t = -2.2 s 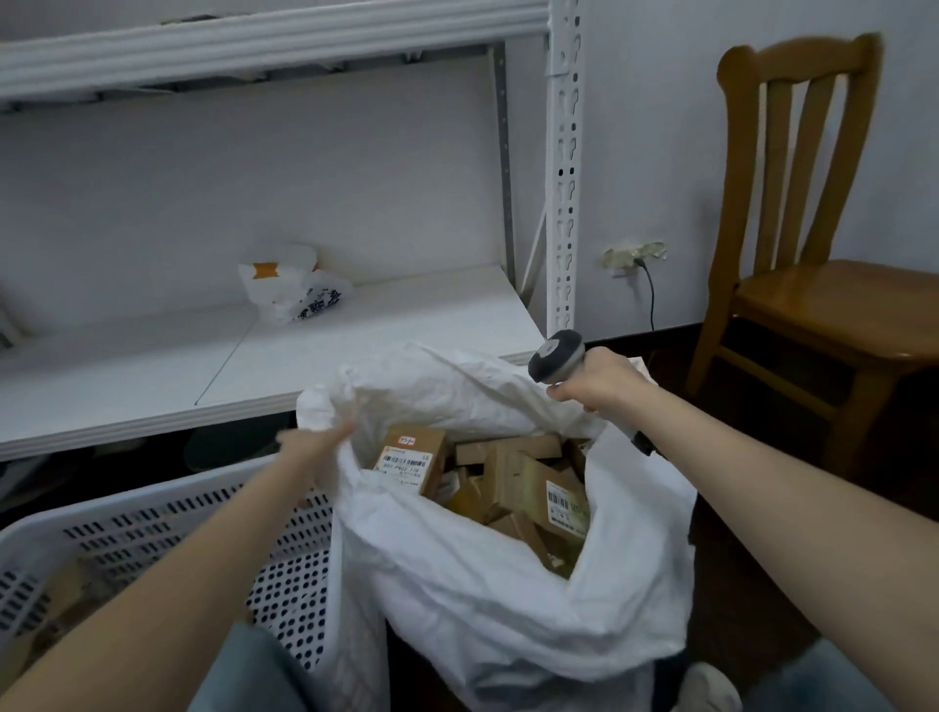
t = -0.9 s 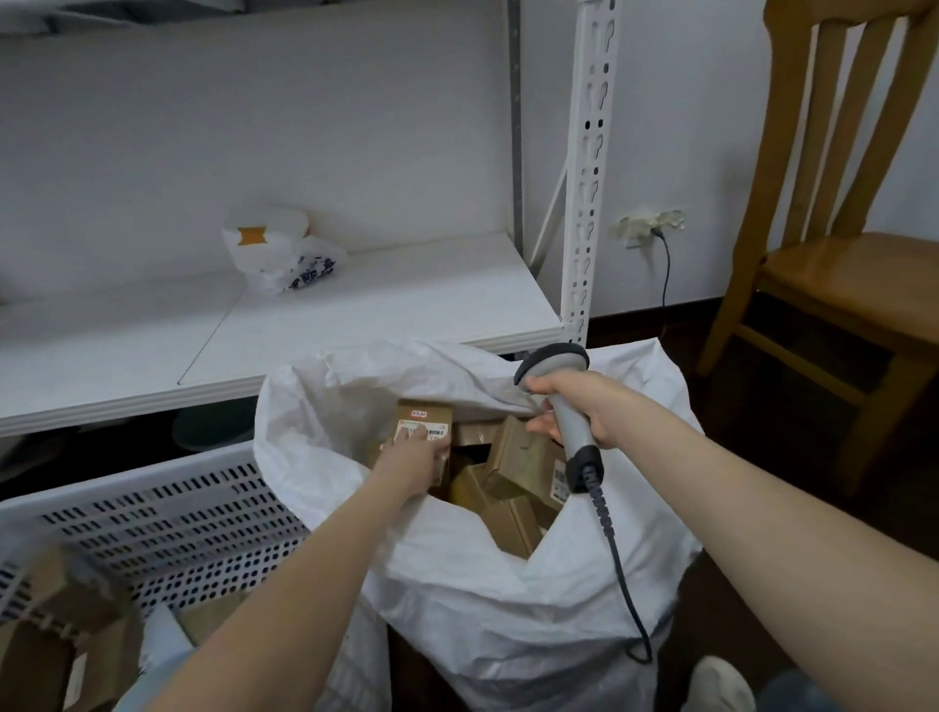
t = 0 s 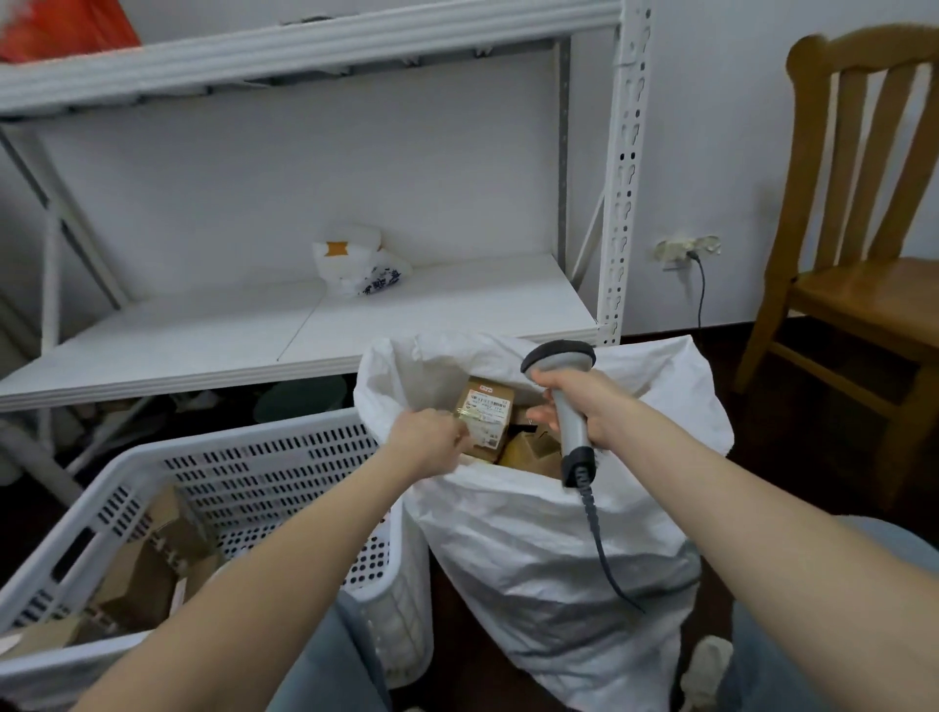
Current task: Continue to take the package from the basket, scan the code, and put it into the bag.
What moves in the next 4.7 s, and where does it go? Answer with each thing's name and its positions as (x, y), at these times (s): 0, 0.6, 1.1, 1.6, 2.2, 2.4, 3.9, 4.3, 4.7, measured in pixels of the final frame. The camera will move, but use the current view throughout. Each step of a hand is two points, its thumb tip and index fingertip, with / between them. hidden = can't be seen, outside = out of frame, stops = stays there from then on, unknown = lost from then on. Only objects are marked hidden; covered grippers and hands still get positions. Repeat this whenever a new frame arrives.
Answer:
grey handheld barcode scanner: (565, 393) (382, 398) (296, 477) (340, 514) (357, 501) (353, 485) (333, 531) stops
large white woven sack: (550, 514) (606, 500) stops
thin taped brown box with 010 label: (287, 565) (287, 565) (287, 565) (279, 565) (316, 523) (294, 492) (340, 512) stops
left hand: (469, 431)/(460, 440) (329, 439)/(312, 428) (237, 528)/(226, 518) (290, 583)/(287, 533) (319, 505)/(314, 489) (278, 466)/(287, 464) (306, 520)/(308, 505) stops
right hand: (526, 379)/(538, 389) (341, 388)/(353, 403) (267, 478)/(279, 486) (320, 515)/(326, 521) (339, 501)/(341, 508) (328, 486)/(336, 493) (307, 555)/(308, 564) stops

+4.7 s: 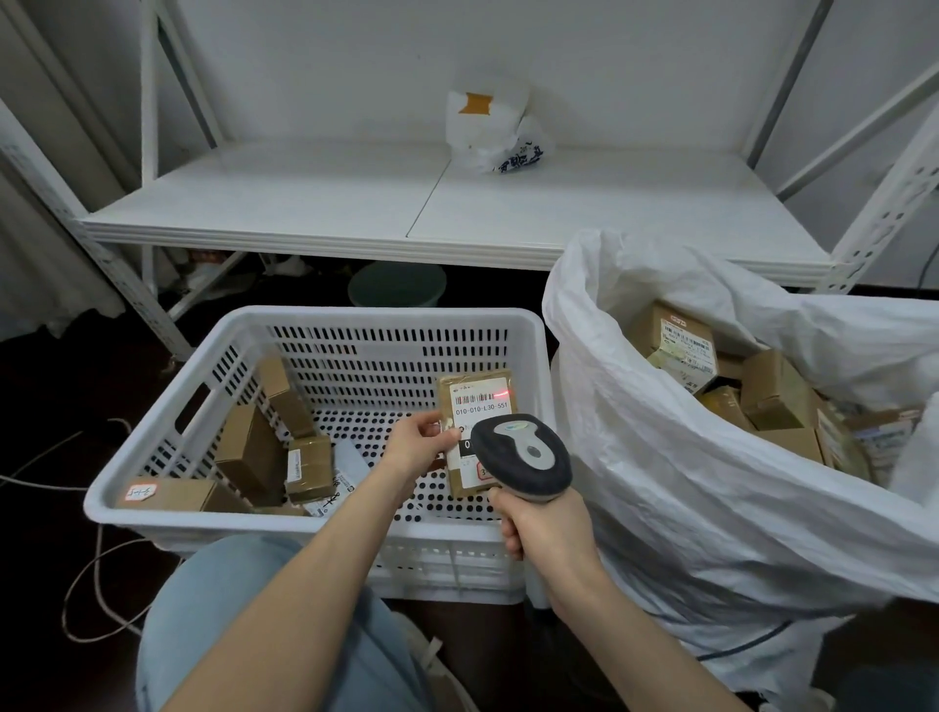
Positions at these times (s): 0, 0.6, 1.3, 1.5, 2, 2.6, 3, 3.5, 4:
grey handheld barcode scanner: (525, 471) (817, 240) (543, 384) (490, 402) (495, 431) (493, 416) (504, 377) (538, 380) (528, 410)
thin taped brown box with 010 label: (475, 427) (669, 223) (719, 375) stops
clear plastic pouch with 1004 label: (461, 529) (461, 529) (461, 529) (461, 529) (461, 529) (449, 479) (435, 407) (457, 399) (436, 387)
left hand: (457, 434)/(451, 419) (659, 213)/(646, 200) (459, 388)/(456, 385) (428, 445)/(418, 434) (451, 526)/(450, 491) (435, 480)/(439, 470) (421, 400)/(428, 370) (433, 388)/(404, 359) (410, 410)/(415, 410)
right hand: (489, 497)/(490, 506) (745, 237)/(742, 253) (510, 398)/(510, 411) (456, 407)/(462, 416) (467, 433)/(474, 445) (465, 426)/(472, 430) (471, 404)/(490, 381) (501, 408)/(507, 401) (494, 422)/(503, 427)

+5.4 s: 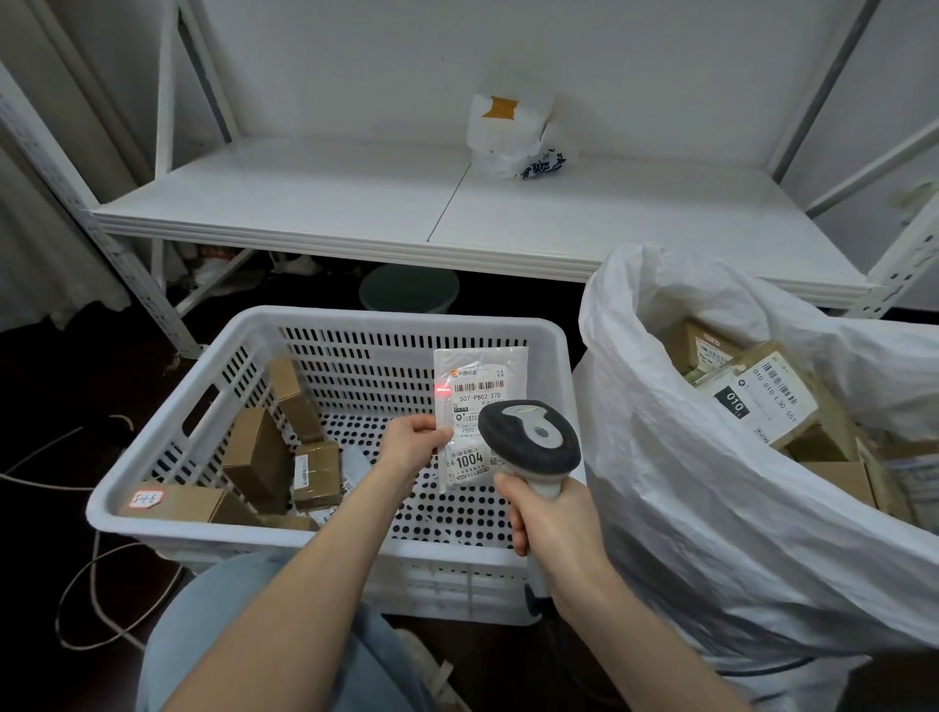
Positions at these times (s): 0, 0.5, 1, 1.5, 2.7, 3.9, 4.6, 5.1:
grey handheld barcode scanner: (534, 458) (629, 333) outside (601, 381) (453, 405) (585, 437) (566, 455) (564, 459)
clear plastic pouch with 1004 label: (478, 411) (481, 275) (800, 374) (796, 401) stops
long brown box with yellowish tape: (295, 398) (295, 398) (295, 398) (295, 398) (350, 397) (491, 439) (499, 440) (501, 444)
left hand: (451, 434)/(452, 434) (446, 307)/(457, 310) (782, 346)/(788, 341) (479, 375)/(475, 371) (342, 391)/(325, 374) (443, 400)/(432, 390) (456, 400)/(440, 390) (455, 401)/(440, 391)
right hand: (493, 474)/(504, 497) (578, 354)/(584, 360) outside (564, 396)/(568, 404) (431, 415)/(434, 421) (546, 459)/(559, 449) (534, 482)/(540, 491) (532, 486)/(538, 496)

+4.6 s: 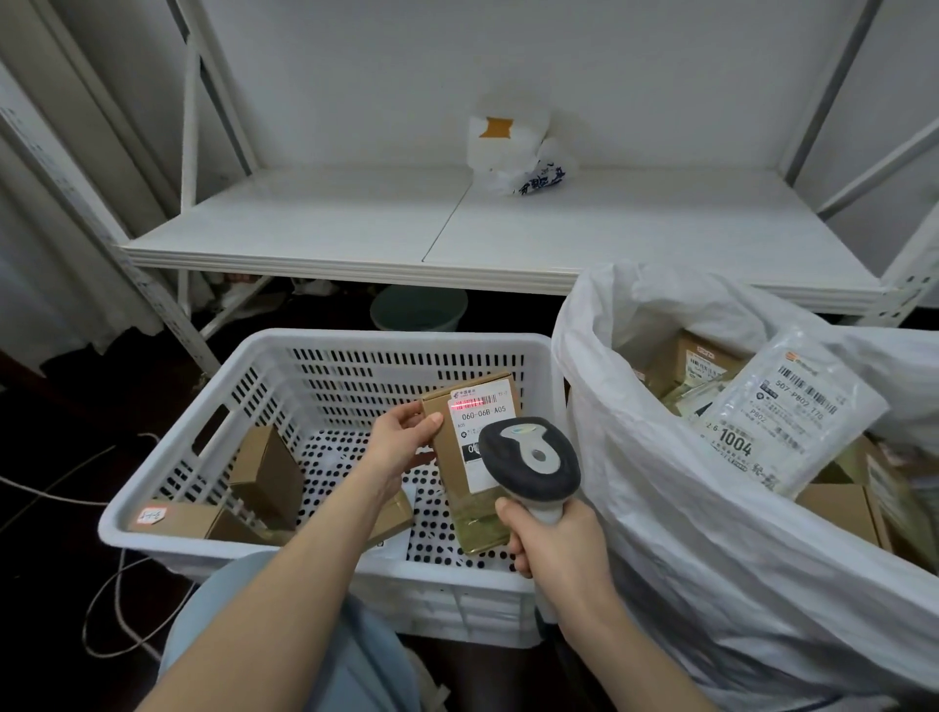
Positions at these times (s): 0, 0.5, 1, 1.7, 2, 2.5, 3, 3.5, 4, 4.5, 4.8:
grey handheld barcode scanner: (533, 476) (529, 480) (522, 449) outside outside (576, 384) (467, 425) (482, 439) (511, 402) (528, 423) (544, 428)
long brown box with yellowish tape: (478, 460) (478, 462) (449, 428) (772, 299) (878, 429) stops
small brown box with white 010 label: (390, 517) (390, 517) (390, 517) (390, 517) (390, 517) (390, 517) (390, 517) (428, 513) (446, 393) (467, 429) (462, 434)
left hand: (440, 419)/(427, 409) (438, 420)/(426, 410) (400, 392)/(383, 380) (797, 305)/(736, 289) (789, 375)/(781, 356) (468, 353)/(468, 355) (389, 485)/(375, 462) (434, 507)/(420, 492) (420, 381)/(448, 397) (451, 422)/(456, 429) (440, 439)/(444, 430)
right hand: (499, 503)/(507, 513) (495, 508)/(503, 518) (479, 481)/(490, 476) outside outside (537, 398)/(539, 409) (441, 436)/(446, 443) (460, 449)/(462, 456) (469, 415)/(485, 404) (489, 454)/(507, 426) (505, 451)/(518, 440)

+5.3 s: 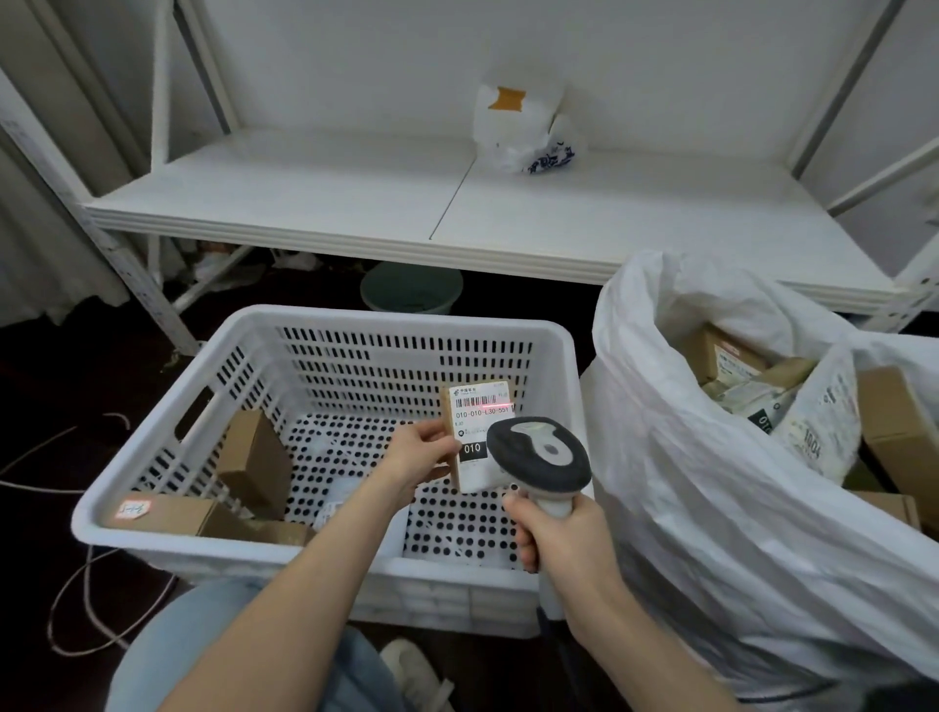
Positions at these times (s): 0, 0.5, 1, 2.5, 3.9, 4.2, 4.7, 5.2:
grey handheld barcode scanner: (543, 473) (543, 475) (544, 461) outside (434, 433) (428, 435) (478, 406) (550, 416)
small brown box with white 010 label: (478, 436) (478, 435) (475, 419) (722, 349) hidden hidden hidden (678, 335)
flat brown box with label and small sticker: (255, 462) (255, 462) (255, 462) (255, 462) (255, 462) (263, 450) (378, 396) (471, 386)
left hand: (459, 449)/(462, 429) (462, 448)/(461, 429) (457, 437)/(460, 421) (703, 322)/(702, 315) (352, 450)/(349, 433) (270, 447)/(236, 427) (361, 411)/(364, 379) (433, 439)/(445, 404)
right hand: (504, 500)/(511, 511) (506, 507)/(514, 521) (503, 490)/(509, 498) (866, 371)/(859, 377) (410, 442)/(412, 447) (404, 445)/(404, 449) (443, 407)/(445, 413) (503, 405)/(516, 405)

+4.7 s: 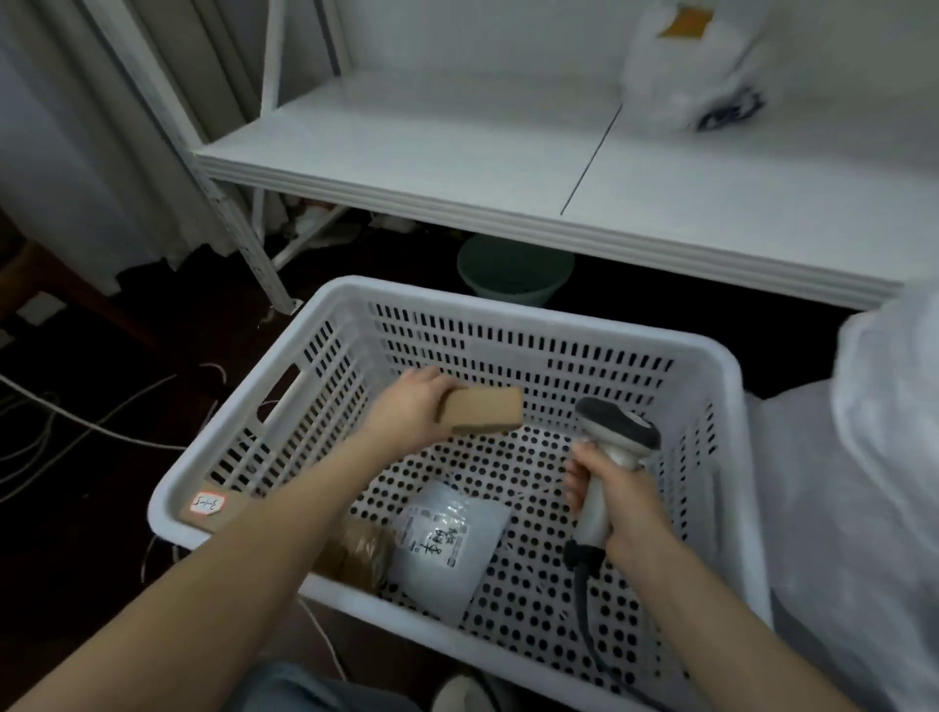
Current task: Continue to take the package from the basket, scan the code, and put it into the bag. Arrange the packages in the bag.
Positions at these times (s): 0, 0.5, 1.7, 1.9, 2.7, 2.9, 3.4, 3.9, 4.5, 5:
grey handheld barcode scanner: (612, 452) (750, 516) (797, 549) (743, 582) (740, 646) (742, 653) (750, 662) (876, 679) hidden hidden
flat brown box with label and small sticker: (478, 410) (629, 450) (572, 411) (574, 438) (598, 465) (597, 465) (599, 458) (598, 453) outside outside
left hand: (457, 424)/(463, 384) (558, 505)/(585, 467) (530, 438)/(504, 387) (548, 462)/(533, 437) (555, 474)/(549, 443) (554, 473)/(551, 444) (557, 469)/(546, 440) (550, 469)/(538, 441) outside outside
right hand: (564, 446)/(564, 451) (676, 486)/(688, 483) (718, 547)/(713, 549) (662, 596)/(665, 606) (662, 669)/outside (661, 676)/outside (669, 692)/outside outside/(768, 684) unknown

